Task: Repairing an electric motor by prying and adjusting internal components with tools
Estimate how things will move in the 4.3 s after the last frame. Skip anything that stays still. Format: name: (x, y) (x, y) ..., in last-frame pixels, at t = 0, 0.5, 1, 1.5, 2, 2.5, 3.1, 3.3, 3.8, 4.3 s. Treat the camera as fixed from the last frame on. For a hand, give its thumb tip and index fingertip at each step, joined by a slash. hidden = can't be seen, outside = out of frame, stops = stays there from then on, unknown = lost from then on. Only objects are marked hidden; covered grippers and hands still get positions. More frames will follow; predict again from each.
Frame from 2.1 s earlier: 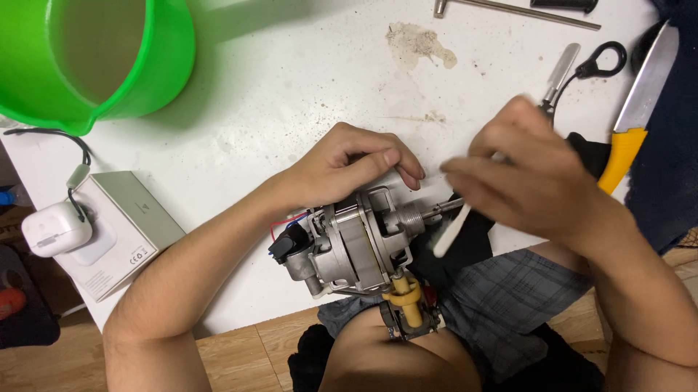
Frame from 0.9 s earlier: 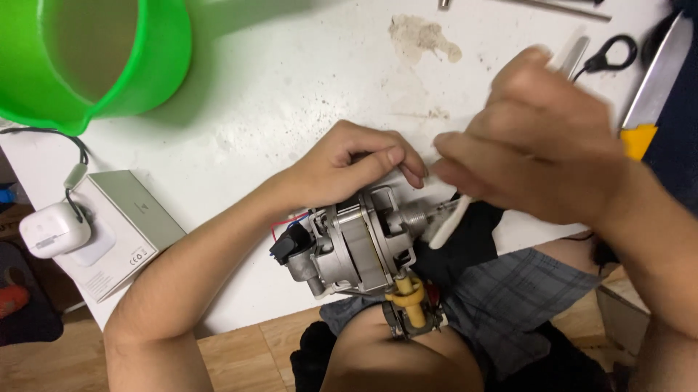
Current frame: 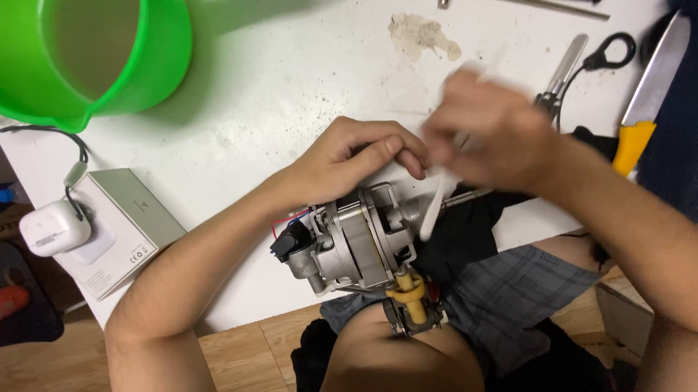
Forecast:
white toothbrush: (456, 150) (475, 164) (496, 166) (496, 190) (498, 183) (494, 180) (494, 181) (499, 182) (500, 179) (573, 111)
right hand: (439, 121)/(444, 149) (446, 144)/(457, 169) (469, 143)/(476, 177) (452, 203)/(456, 209) (465, 177)/(500, 200) (477, 152)/(493, 183) (492, 132)/(497, 151) (488, 141)/(502, 158) (489, 135)/(496, 135) (538, 95)/(550, 85)

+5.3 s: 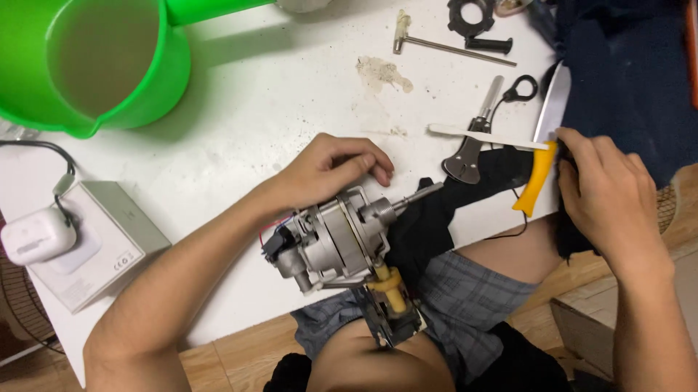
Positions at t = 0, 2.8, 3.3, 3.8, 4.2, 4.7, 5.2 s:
yellow-handled knife: (546, 137) (478, 336) (478, 338) (446, 258) (439, 240) stops
right hand: (572, 165)/(564, 133) (510, 348)/(509, 350) (515, 330)/(506, 336) (431, 276)/(440, 272) (409, 251)/(409, 247) (408, 245)/(410, 262) (408, 241)/(404, 254)

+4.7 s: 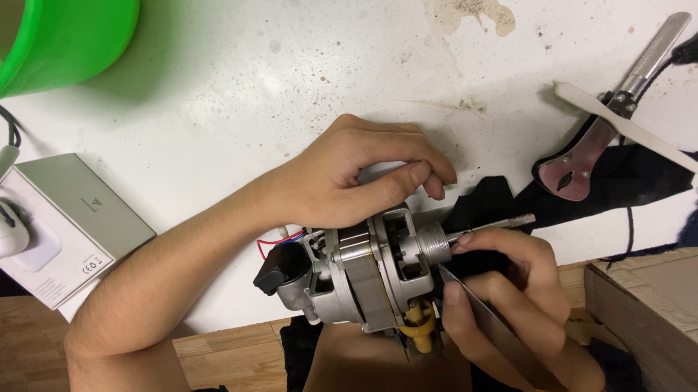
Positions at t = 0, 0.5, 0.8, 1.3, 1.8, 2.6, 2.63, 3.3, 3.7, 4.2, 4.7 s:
yellow-handled knife: (531, 369) (532, 368) (532, 365) (537, 363) (538, 363) (550, 362) (550, 362) (547, 361) (546, 361) (543, 361) (530, 362)
right hand: (458, 283)/(455, 300) (459, 277)/(448, 284) stops

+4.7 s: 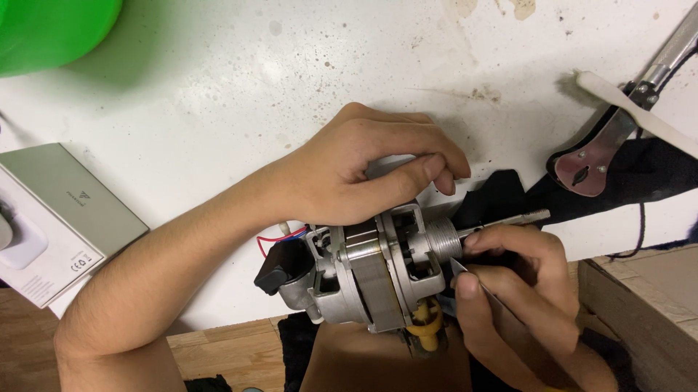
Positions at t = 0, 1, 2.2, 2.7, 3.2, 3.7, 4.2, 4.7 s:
yellow-handled knife: (544, 366) (513, 362) (513, 363) (527, 361) (525, 363) (524, 366) stops
right hand: (469, 275)/(458, 283) (462, 270)/(474, 277) (463, 271)/(475, 282) (466, 273)/(462, 287) (469, 272)/(459, 290) stops

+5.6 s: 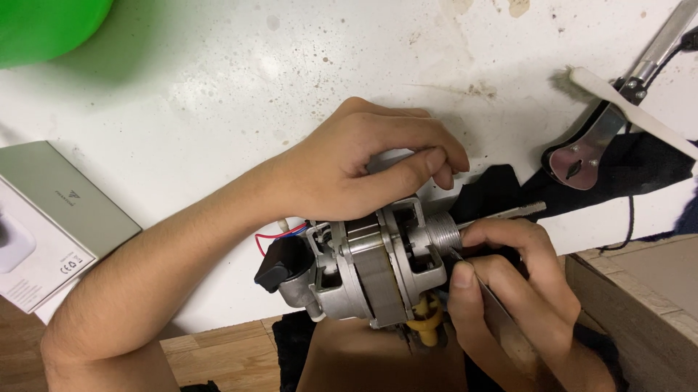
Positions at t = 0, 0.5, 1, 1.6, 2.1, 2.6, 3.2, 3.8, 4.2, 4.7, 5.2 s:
yellow-handled knife: (521, 357) (525, 355) (530, 358) (572, 357) (568, 338) (538, 323) (558, 308) (599, 313) (650, 299) (625, 322) (628, 306)
right hand: (467, 265)/(462, 281) (468, 265)/(463, 281) (465, 272)/(465, 287) (479, 264)/(468, 277) (473, 257)/(473, 275) (470, 253)/(467, 263) (477, 271)/(472, 250) (497, 277)/(490, 237) (480, 278)/(467, 222) (530, 245)/(489, 216) (513, 227)/(469, 225)

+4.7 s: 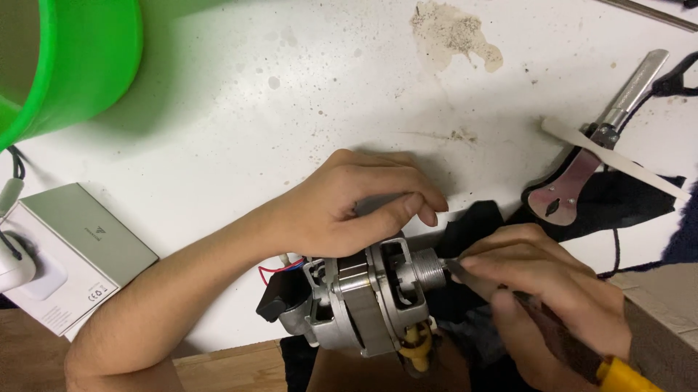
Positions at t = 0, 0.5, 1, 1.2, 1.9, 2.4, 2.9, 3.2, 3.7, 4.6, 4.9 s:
yellow-handled knife: (586, 362) (585, 348) (581, 345) (580, 346) (597, 338) (581, 375) (585, 375) (574, 379) (568, 381) (545, 371) (546, 370)
right hand: (505, 285)/(468, 255) (485, 271)/(450, 264) (480, 269)/(446, 286) (480, 267)/(447, 286) (481, 259)/(458, 280) (489, 300)/(449, 283) (483, 308)/(451, 288) (486, 314)/(450, 294) (474, 316)/(452, 287) (475, 315)/(451, 295) (483, 334)/(454, 299)

